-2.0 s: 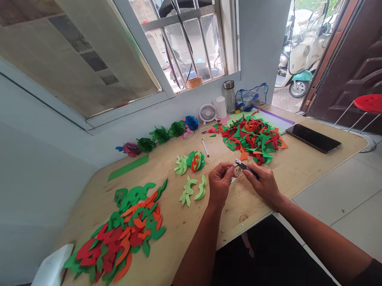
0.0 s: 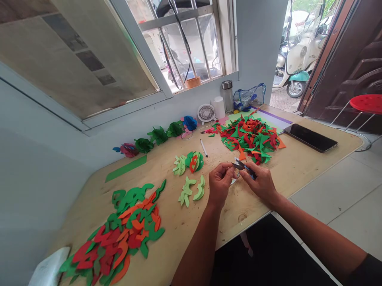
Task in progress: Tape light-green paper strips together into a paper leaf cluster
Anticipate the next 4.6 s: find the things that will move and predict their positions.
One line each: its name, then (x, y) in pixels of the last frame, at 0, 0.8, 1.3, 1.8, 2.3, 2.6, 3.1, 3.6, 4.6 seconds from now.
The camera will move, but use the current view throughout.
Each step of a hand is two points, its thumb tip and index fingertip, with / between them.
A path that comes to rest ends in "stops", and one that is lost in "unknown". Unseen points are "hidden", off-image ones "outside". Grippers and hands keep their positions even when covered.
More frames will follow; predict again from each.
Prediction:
blue-handled thread snips: (246, 168) (245, 169) (245, 170) (244, 169) (246, 168) (247, 167) (248, 167) (246, 170) (239, 175)
thin tape roll: (233, 175) (232, 175) (232, 175) (232, 175) (226, 166) (222, 158) (225, 159) stops
small piece of white tape: hidden hidden hidden hidden hidden (239, 157) (236, 159) (233, 161) (228, 168)
left hand: (235, 167)/(235, 167) (233, 167)/(234, 166) (233, 167)/(234, 166) (234, 166)/(234, 165) (228, 165)/(230, 163) (230, 162)/(233, 155) (234, 166)/(237, 151) (231, 165)/(231, 161) (224, 168)/(227, 167)
right hand: (240, 172)/(241, 171) (240, 174)/(240, 171) (241, 173)/(240, 172) (241, 173)/(241, 172) (241, 171)/(243, 170) (242, 170)/(244, 168) (243, 171)/(244, 169) (240, 174)/(242, 170) (235, 180)/(237, 176)

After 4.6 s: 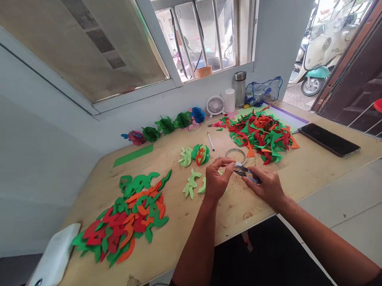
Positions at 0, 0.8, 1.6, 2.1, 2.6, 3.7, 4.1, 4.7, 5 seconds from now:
blue-handled thread snips: (248, 173) (248, 174) (247, 172) (251, 166) (251, 166) (254, 171) stops
small piece of white tape: (238, 164) (237, 165) (231, 163) (229, 164) (232, 166) (246, 170) stops
left hand: (233, 164)/(237, 164) (234, 165)/(236, 167) (227, 161)/(229, 162) (226, 161)/(227, 160) (230, 162)/(232, 164) (245, 171)/(245, 173) (244, 169)/(244, 172) (245, 169)/(245, 172) (247, 171)/(247, 173)
right hand: (244, 178)/(246, 173) (243, 178)/(245, 174) (243, 177)/(245, 173) (248, 169)/(250, 166) (250, 166)/(250, 162) (249, 172)/(248, 175) (251, 169)/(251, 173) (251, 171)/(249, 163) (251, 171)/(248, 164)

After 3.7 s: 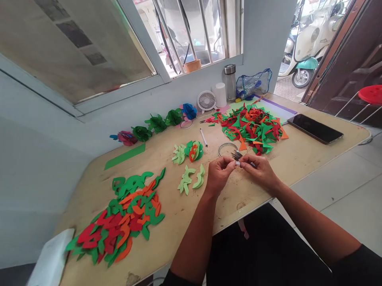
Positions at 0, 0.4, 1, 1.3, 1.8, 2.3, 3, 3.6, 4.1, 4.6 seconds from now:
small piece of white tape: (238, 163) (237, 162) (238, 161) (238, 162) (239, 162) (239, 162) (243, 155) stops
left hand: (236, 163)/(236, 165) (235, 162)/(235, 165) (236, 162)/(237, 165) (238, 163)/(238, 165) (239, 163)/(240, 165) (238, 164)/(238, 166) (220, 154)/(219, 154) (209, 172)/(207, 160) unknown
right hand: (241, 164)/(239, 167) (242, 161)/(242, 165) (242, 163)/(240, 155) (242, 163)/(239, 156) (242, 163)/(239, 157) (242, 164)/(238, 160) (246, 157)/(245, 151) (246, 158)/(245, 152) stops

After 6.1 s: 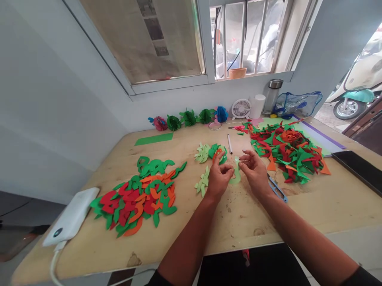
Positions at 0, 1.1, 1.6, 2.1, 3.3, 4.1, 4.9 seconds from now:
light-green curved paper strip: (236, 171) (227, 165) (227, 165) (228, 165) (227, 165) (228, 165) (234, 163)
left hand: (235, 170)/(225, 153) (228, 166)/(219, 152) (229, 167)/(220, 152) (230, 167)/(221, 153) (230, 168)/(220, 153) (230, 167)/(220, 152) (235, 169)/(225, 153)
right hand: (239, 163)/(243, 153) (238, 163)/(241, 155) (236, 165)/(239, 156) (235, 166)/(238, 157) (236, 167)/(237, 158) (237, 166)/(238, 157) (237, 166)/(240, 155)

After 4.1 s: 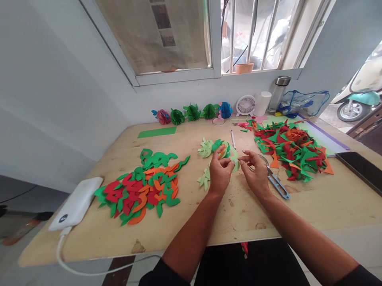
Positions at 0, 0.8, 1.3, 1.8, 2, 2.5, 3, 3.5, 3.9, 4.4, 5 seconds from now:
light-green curved paper strip: (235, 159) (239, 158) (241, 156) (233, 153) (233, 151) (234, 150) (235, 151) (240, 149) (244, 148) stops
left hand: (234, 162)/(225, 147) (240, 165)/(229, 148) (240, 166)/(231, 150) (231, 160)/(220, 146) (231, 161)/(221, 146) (233, 161)/(224, 146) (234, 162)/(226, 146) (233, 162)/(224, 147) (233, 163)/(228, 146) (234, 163)/(232, 147) (234, 164)/(234, 149)
right hand: (242, 162)/(242, 153) (242, 162)/(245, 151) (244, 160)/(247, 150) (241, 161)/(239, 160) (234, 166)/(233, 168) (237, 164)/(235, 165) stops

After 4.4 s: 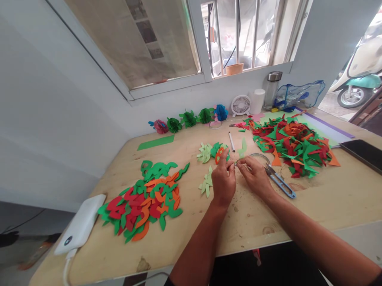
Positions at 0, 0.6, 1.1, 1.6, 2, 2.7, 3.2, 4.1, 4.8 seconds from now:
light-green curved paper strip: (243, 149) (244, 149) (244, 149) (242, 149) (244, 149) (237, 152) (238, 152) (228, 155) (224, 159)
left hand: (233, 166)/(230, 149) (233, 166)/(232, 151) (235, 166)/(227, 149) (234, 167)/(229, 150) (233, 166)/(228, 149) (232, 163)/(221, 149) (234, 164)/(223, 149) (234, 163)/(220, 147) (232, 163)/(217, 148)
right hand: (238, 164)/(237, 168) (239, 164)/(237, 168) (239, 164)/(238, 168) (239, 164)/(238, 169) (239, 164)/(236, 168) (241, 159)/(240, 160) (240, 162)/(239, 165) (237, 168)/(237, 174) (236, 171)/(236, 176)

